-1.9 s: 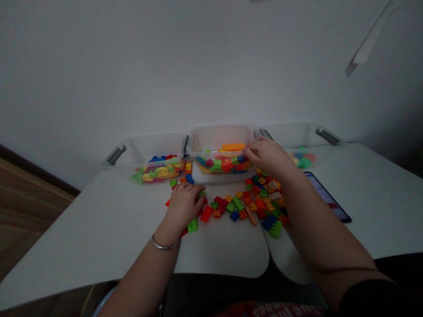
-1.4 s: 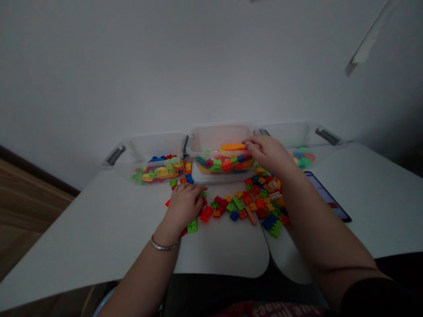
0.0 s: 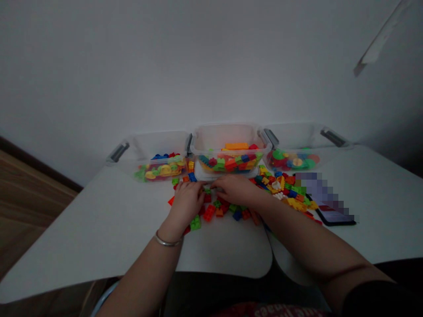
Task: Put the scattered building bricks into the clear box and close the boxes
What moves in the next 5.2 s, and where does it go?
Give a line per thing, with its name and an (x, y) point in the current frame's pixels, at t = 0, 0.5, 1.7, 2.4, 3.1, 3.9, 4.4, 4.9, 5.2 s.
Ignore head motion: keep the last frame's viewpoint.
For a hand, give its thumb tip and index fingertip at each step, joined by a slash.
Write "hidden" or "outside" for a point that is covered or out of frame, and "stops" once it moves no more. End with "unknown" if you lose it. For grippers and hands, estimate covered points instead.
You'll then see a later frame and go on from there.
small green brick: (208, 189) hidden (259, 147) hidden hidden hidden hidden hidden hidden
long red brick: hidden hidden (206, 188) (211, 188) (211, 188) (220, 175) (258, 138) (249, 156) hidden
left hand: (202, 192)/(206, 183) (202, 192)/(205, 185) (208, 190)/(210, 189) (210, 190)/(212, 180) (210, 191)/(205, 182) (209, 187)/(209, 180) (196, 185)/(197, 185) (198, 186)/(196, 183) (190, 186)/(191, 182)
right hand: (217, 192)/(211, 189) (222, 189)/(218, 189) (260, 142)/(256, 145) (260, 137)/(253, 135) (214, 193)/(211, 188) (223, 178)/(217, 174) (259, 139)/(252, 136) (250, 149)/(247, 155) (252, 148)/(246, 146)

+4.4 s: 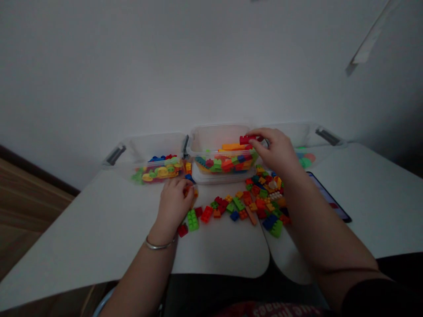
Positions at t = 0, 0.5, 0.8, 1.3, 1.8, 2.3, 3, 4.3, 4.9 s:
long red brick: (250, 139) (242, 157) hidden hidden hidden hidden hidden hidden hidden
yellow-orange brick: hidden hidden (194, 193) (201, 192) (207, 191) (213, 190) (217, 189) (250, 147) hidden
small orange brick: hidden hidden (192, 188) (200, 187) stops
long blue brick: (189, 178) (189, 178) (189, 178) (189, 178) (189, 179) (189, 179) (191, 186) (194, 190) (193, 190)
left hand: (191, 187)/(192, 187) (192, 188)/(191, 185) (185, 188)/(186, 184) (191, 191)/(198, 183) (187, 184)/(191, 174) (188, 188)/(188, 181) (190, 189)/(190, 181) (192, 190)/(195, 186) (192, 192)/(194, 184)
right hand: (251, 141)/(244, 138) (243, 150)/(241, 156) (245, 149)/(239, 148) (215, 184)/(213, 185) unknown

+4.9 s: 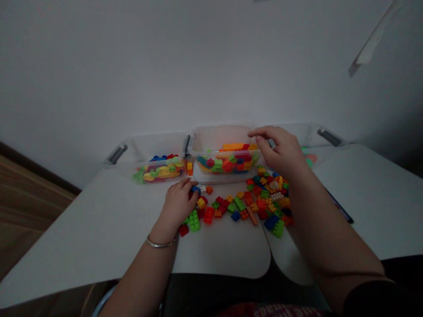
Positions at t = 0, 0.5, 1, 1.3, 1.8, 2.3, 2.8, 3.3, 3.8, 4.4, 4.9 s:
small orange brick: (209, 189) (209, 189) (217, 191) (225, 181) (242, 161) (260, 139) (255, 153) hidden hidden hidden hidden
small white brick: (203, 188) (203, 188) (203, 188) (203, 188) (203, 188) (203, 188) (203, 188) (203, 188) (203, 188) (207, 189) (220, 176)
left hand: (195, 191)/(196, 184) (198, 192)/(200, 185) (203, 189)/(207, 186) (206, 193)/(208, 188) (207, 192)/(208, 189) (206, 192)/(208, 190) (207, 192)/(209, 189) (206, 192)/(208, 188) (195, 192)/(201, 184) (202, 197)/(201, 195) (205, 204)/(205, 198)
right hand: (257, 139)/(246, 138) (219, 186)/(210, 187) (221, 188)/(219, 191) (219, 191)/(212, 194) (224, 189)/(216, 189) (255, 144)/(251, 135) (252, 149)/(250, 153) (252, 144)/(245, 141) (222, 180)/(218, 182) (219, 192)/(211, 195) (222, 187)/(220, 191)

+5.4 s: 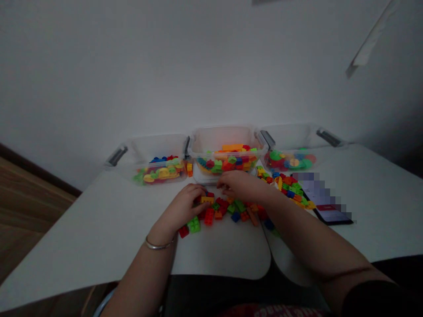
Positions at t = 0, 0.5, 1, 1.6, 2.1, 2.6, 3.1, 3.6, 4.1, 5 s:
small white brick: (236, 159) (255, 139) (253, 148) hidden hidden hidden hidden hidden hidden hidden
long yellow brick: (208, 199) (207, 198) (207, 197) (208, 197) (207, 195) (208, 195) (207, 193) (253, 145) hidden hidden
left hand: (208, 203)/(207, 201) (208, 202)/(208, 199) (207, 201)/(209, 194) (208, 200)/(210, 194) (205, 200)/(208, 189) (205, 199)/(209, 191) (203, 196)/(206, 185) (190, 188)/(189, 181) (192, 191)/(191, 183) (196, 190)/(197, 185)
right hand: (224, 190)/(218, 190) (256, 140)/(252, 138) (255, 148)/(256, 155) (259, 141)/(252, 141) (218, 179)/(218, 182) (210, 194)/(211, 194) (207, 193)/(208, 189) (256, 146)/(249, 145) (248, 152)/(251, 162) (228, 171)/(225, 170)

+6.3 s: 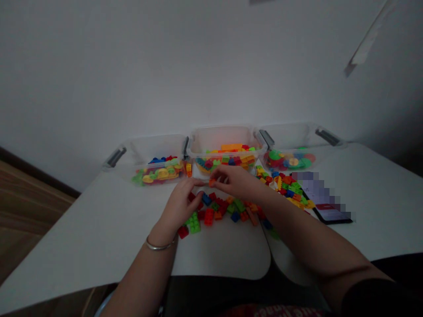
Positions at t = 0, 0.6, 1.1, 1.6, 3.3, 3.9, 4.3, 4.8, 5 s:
long blue brick: (206, 199) (206, 199) (206, 199) (206, 199) hidden (219, 188) (220, 188) (253, 139) (248, 145)
orange brick: (215, 180) (256, 143) (253, 152) hidden hidden hidden hidden hidden hidden
long red brick: (198, 203) (198, 203) (198, 203) (198, 203) (206, 199) stops
small green brick: hidden hidden hidden (188, 192) (195, 195) stops
left hand: (200, 192)/(204, 187) (190, 185)/(193, 184) (190, 189)/(192, 187) (190, 192)/(191, 188) (198, 198)/(201, 191) (197, 198)/(199, 195) stops
right hand: (212, 185)/(212, 182) (254, 143)/(250, 140) (251, 147)/(251, 151) (247, 149)/(251, 151) (215, 195)/(211, 195) (223, 187)/(218, 187) (223, 191)/(218, 189) (254, 142)/(249, 141) (247, 146)/(244, 147)

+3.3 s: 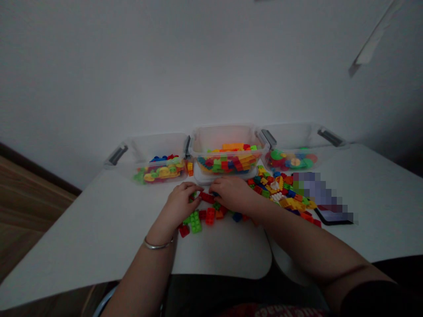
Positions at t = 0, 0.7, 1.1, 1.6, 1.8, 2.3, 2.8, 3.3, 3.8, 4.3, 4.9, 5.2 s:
long blue brick: hidden (220, 188) (221, 187) (255, 138) (250, 145) (239, 154) (239, 159) hidden hidden hidden hidden hidden
long red brick: (207, 198) (207, 196) (208, 195) (207, 196) (208, 195) (209, 195) (208, 195) (207, 190) (212, 193) (249, 151) (253, 148) hidden
left hand: (198, 197)/(202, 190) (198, 197)/(200, 194) (199, 197)/(201, 194) (199, 197)/(200, 194) (199, 196)/(201, 194) (201, 197)/(202, 194) (199, 196)/(202, 193) (202, 191)/(205, 188) (206, 192)/(207, 191) (200, 188)/(202, 191) stops
right hand: (216, 195)/(212, 194) (224, 186)/(219, 186) (224, 191)/(219, 188) (256, 142)/(251, 140) (249, 145)/(245, 147) (236, 155)/(232, 148) (246, 145)/(237, 138) (215, 191)/(210, 189) (212, 199)/(209, 192) (243, 154)/(238, 152) (257, 148)/(249, 148) (249, 150)/(243, 153)

